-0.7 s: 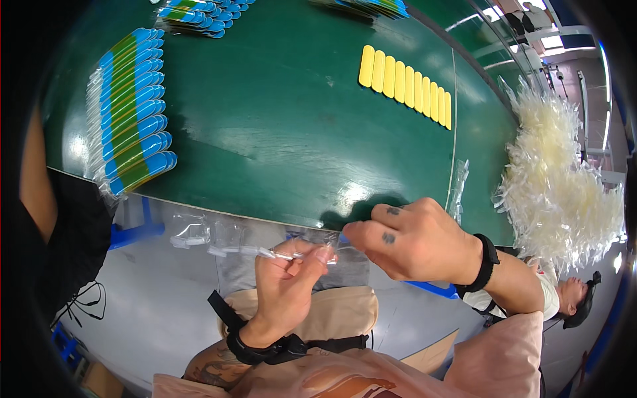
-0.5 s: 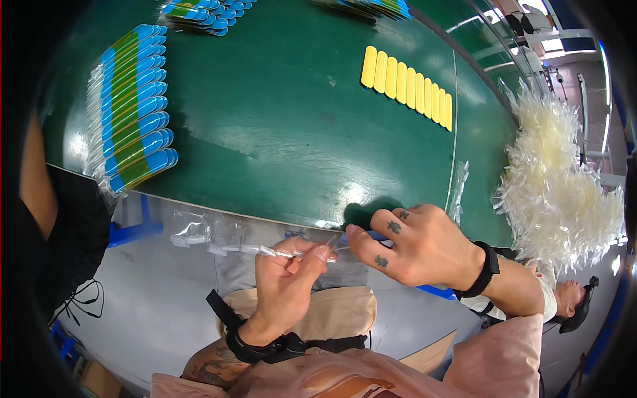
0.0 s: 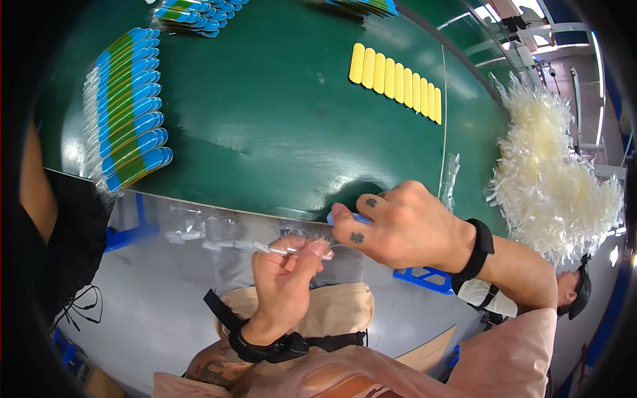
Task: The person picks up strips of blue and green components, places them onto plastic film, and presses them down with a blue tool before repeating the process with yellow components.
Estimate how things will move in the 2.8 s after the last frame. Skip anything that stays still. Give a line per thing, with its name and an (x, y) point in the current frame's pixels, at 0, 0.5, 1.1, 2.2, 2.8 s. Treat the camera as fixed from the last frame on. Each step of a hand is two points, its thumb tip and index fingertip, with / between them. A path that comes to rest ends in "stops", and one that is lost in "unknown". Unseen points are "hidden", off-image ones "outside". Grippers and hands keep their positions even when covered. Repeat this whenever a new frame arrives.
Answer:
small blue tool: (353, 218) (353, 214) (349, 227) (365, 233) (366, 232)
right hand: (357, 227)/(349, 220) (356, 223)/(346, 217) (357, 234)/(340, 226) (364, 240)/(364, 234) (360, 232)/(356, 230)

